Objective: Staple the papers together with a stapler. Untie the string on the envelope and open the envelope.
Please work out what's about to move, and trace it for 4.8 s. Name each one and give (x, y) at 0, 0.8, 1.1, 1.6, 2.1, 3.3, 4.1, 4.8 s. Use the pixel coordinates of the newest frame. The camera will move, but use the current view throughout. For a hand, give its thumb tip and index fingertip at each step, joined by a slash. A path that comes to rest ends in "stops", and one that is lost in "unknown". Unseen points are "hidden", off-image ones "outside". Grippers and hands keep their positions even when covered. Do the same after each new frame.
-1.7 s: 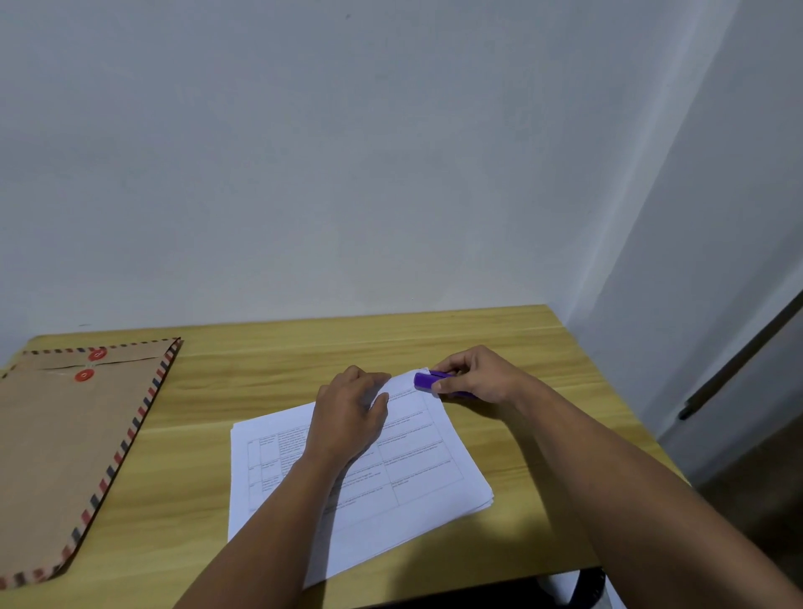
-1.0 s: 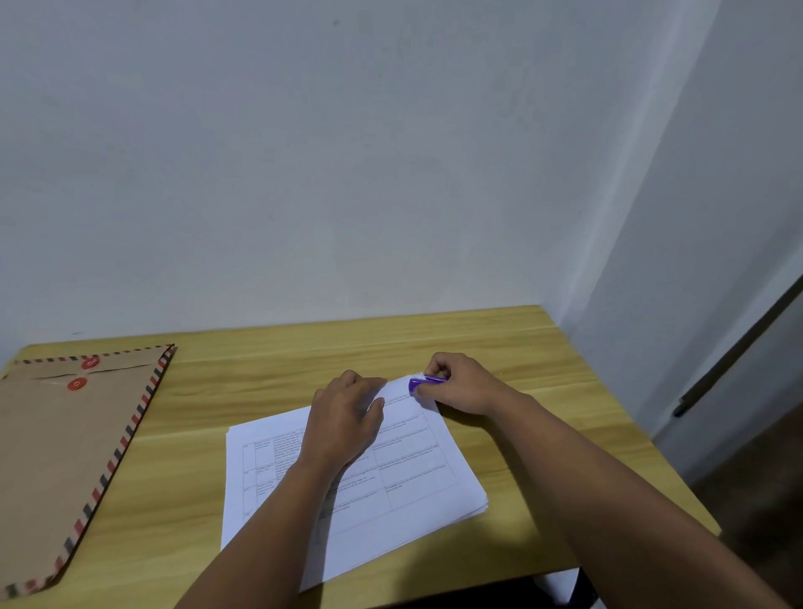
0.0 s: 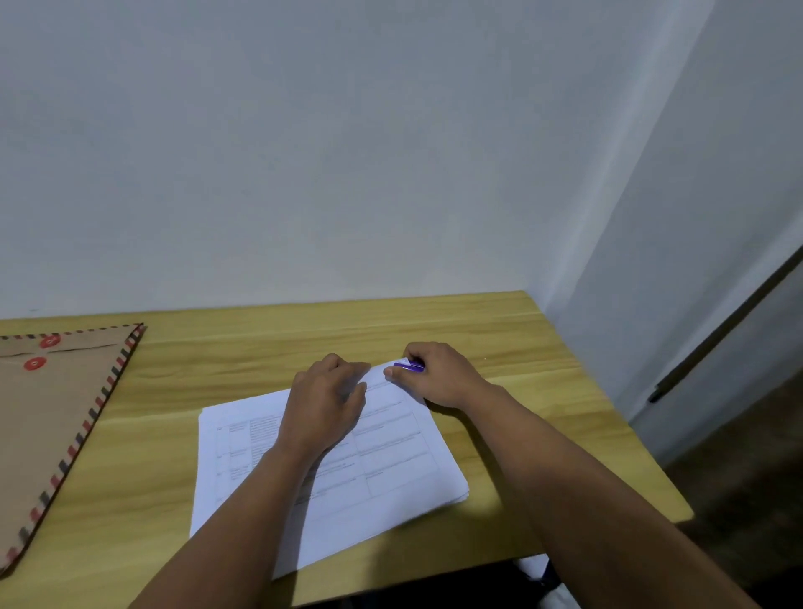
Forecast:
purple stapler: (410, 368) (486, 366) stops
stack of printed white papers: (329, 462) (332, 461) (371, 437) stops
brown string-tie envelope with striped border: (40, 427) (40, 427) (40, 427) (40, 427) (26, 460) (158, 499) (161, 491) (166, 497)
left hand: (361, 387)/(366, 366) (367, 391)/(379, 376) (406, 371)/(411, 357) (43, 381)/(42, 356) outside (51, 411)/(63, 372) (57, 416)/(70, 378) (59, 416)/(72, 380)
right hand: (387, 369)/(419, 377) (459, 372)/(481, 367) (453, 346)/(471, 332) (170, 351)/(197, 332) (34, 441)/(90, 377) (95, 398)/(116, 381) (158, 355)/(154, 361) (91, 397)/(93, 404)

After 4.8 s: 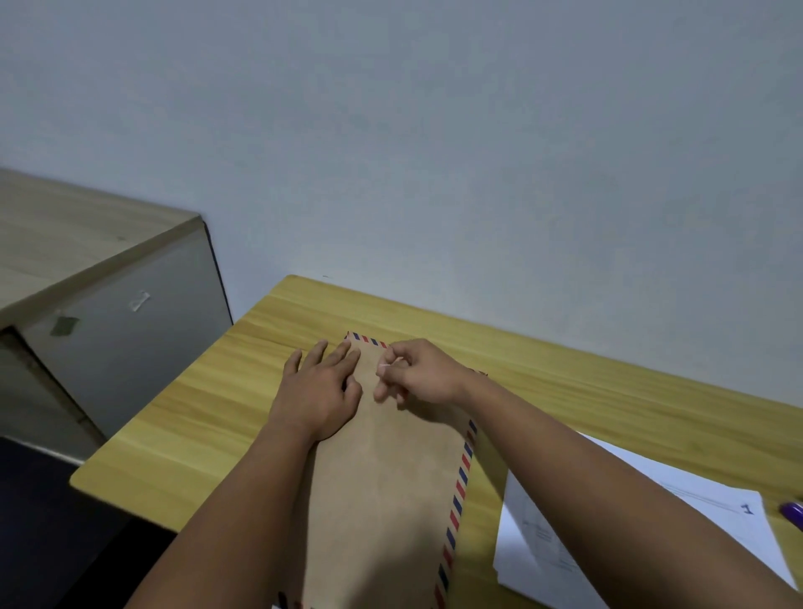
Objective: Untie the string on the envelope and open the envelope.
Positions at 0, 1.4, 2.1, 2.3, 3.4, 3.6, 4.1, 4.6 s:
brown string-tie envelope with striped border: (380, 477) (383, 475) (381, 474) (382, 473) (378, 473) (377, 473) (380, 461) (344, 411)
left hand: (351, 377)/(357, 348) (349, 379)/(355, 350) (350, 379)/(354, 350) (350, 379)/(354, 350) (349, 379)/(353, 350) (349, 379)/(356, 347) (353, 378)/(368, 337) (399, 376)/(400, 351)
right hand: (381, 372)/(382, 379) (428, 374)/(425, 362) (434, 359)/(440, 361) (398, 358)/(397, 367) (397, 391)/(396, 395) (434, 390)/(444, 385) (408, 362)/(418, 329) (480, 367)/(489, 381)

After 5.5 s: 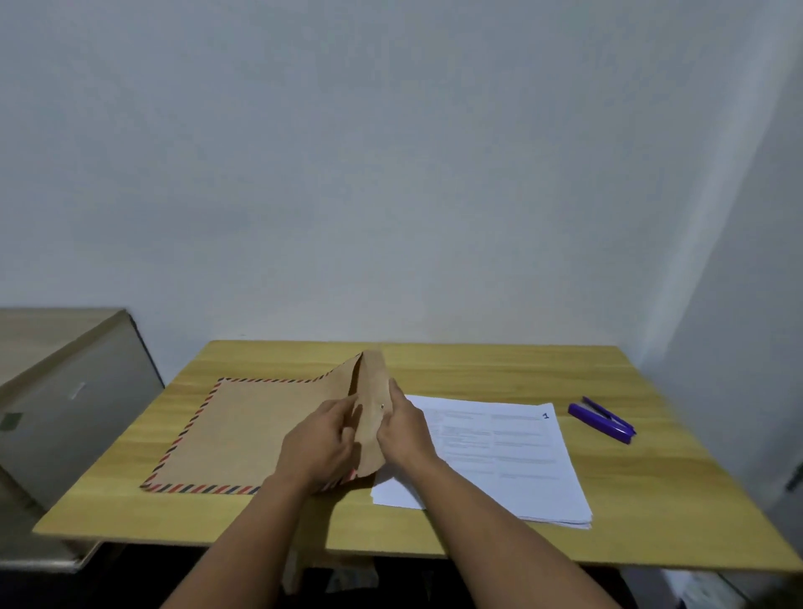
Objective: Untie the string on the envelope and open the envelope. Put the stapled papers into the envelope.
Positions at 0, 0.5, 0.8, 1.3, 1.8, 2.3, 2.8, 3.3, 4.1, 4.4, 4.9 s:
stack of printed white papers: (483, 455) (483, 455) (483, 455) (470, 451) (479, 358) (425, 393) (418, 379) (377, 410) (376, 413) (368, 411) hidden
brown string-tie envelope with striped border: (270, 427) (251, 429) (247, 435) (244, 433) (251, 429) (250, 419) (251, 417) (261, 410) (277, 414) (278, 416) (273, 422)
left hand: (348, 425)/(354, 390) (337, 413)/(335, 391) (339, 406)/(334, 388) (339, 408)/(335, 388) (341, 412)/(336, 388) (341, 420)/(345, 397) (347, 422)/(346, 402) (337, 421)/(344, 396) (350, 430)/(357, 401) (358, 423)/(365, 391) (364, 420)/(362, 398)
right hand: (390, 412)/(394, 374) (500, 407)/(528, 386) (494, 444)/(565, 417) (540, 441)/(551, 436) (566, 318)/(562, 283) (502, 337)/(493, 312) (486, 325)/(477, 301) (423, 376)/(418, 345) (400, 419)/(386, 402) (374, 422)/(378, 398) (396, 404)/(393, 399)

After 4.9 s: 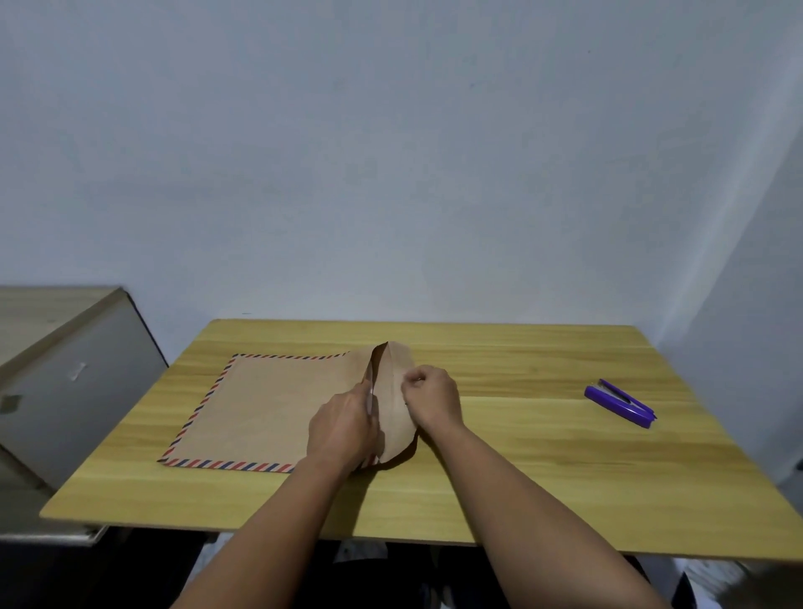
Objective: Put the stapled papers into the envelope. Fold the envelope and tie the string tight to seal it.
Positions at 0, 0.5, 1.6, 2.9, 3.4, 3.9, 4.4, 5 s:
brown string-tie envelope with striped border: (279, 407) (315, 430) (411, 457) stops
left hand: (373, 405)/(370, 382) (395, 376)/(378, 345) (390, 379)/(382, 344) (390, 378)/(381, 354) (389, 376)/(379, 354) (389, 377)/(379, 355) (389, 377)/(379, 355) (379, 375)/(379, 354)
right hand: (406, 388)/(402, 382) (423, 403)/(413, 382) (421, 375)/(423, 372) (417, 365)/(423, 362) (430, 303)/(436, 315) (432, 368)/(430, 375) (424, 371)/(431, 381) (408, 383)/(413, 392)

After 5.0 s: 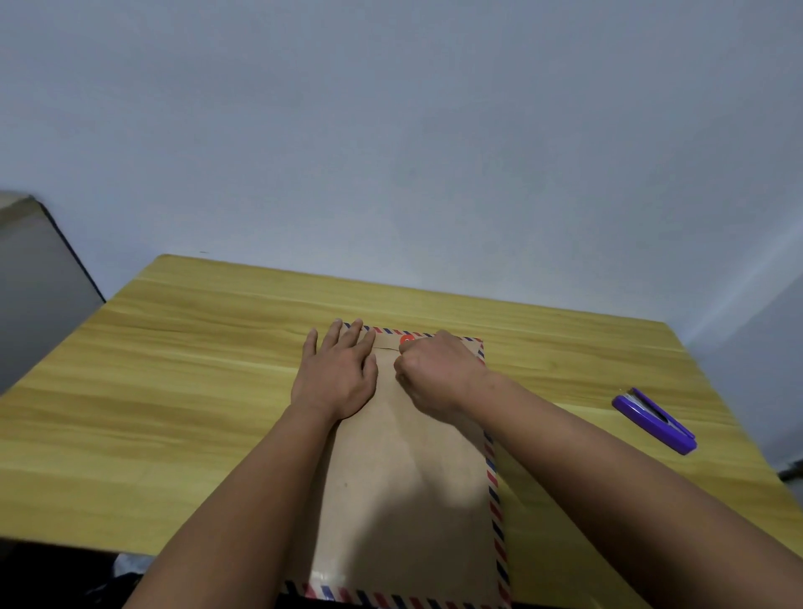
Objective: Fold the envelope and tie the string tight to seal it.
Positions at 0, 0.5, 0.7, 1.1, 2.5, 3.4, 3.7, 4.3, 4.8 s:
left hand: (371, 354)/(372, 326) (365, 360)/(384, 353) (365, 359)/(380, 349) stops
right hand: (407, 368)/(410, 380) (392, 354)/(393, 362) (398, 342)/(400, 348) (387, 328)/(394, 334) (439, 337)/(443, 343) (413, 349)/(414, 359) (427, 359)/(431, 373) (395, 368)/(400, 385) (396, 343)/(395, 349)

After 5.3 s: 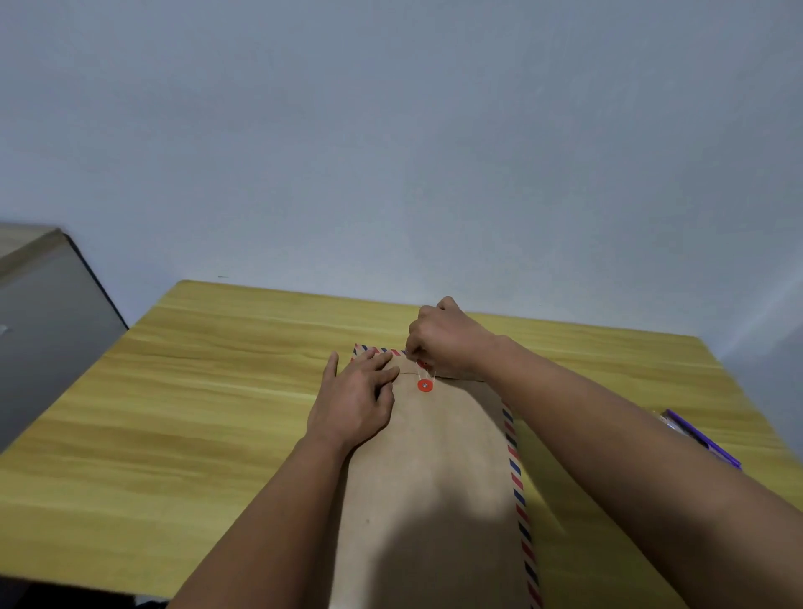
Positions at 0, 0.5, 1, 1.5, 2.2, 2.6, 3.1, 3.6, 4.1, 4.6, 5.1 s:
right hand: (426, 350)/(424, 361) (452, 363)/(453, 373) (437, 414)/(450, 416) (440, 420)/(455, 424) (417, 414)/(420, 420) (446, 413)/(459, 422) (409, 407)/(412, 410) (410, 349)/(413, 353) (441, 350)/(442, 357) (448, 406)/(459, 413) (424, 408)/(427, 412)

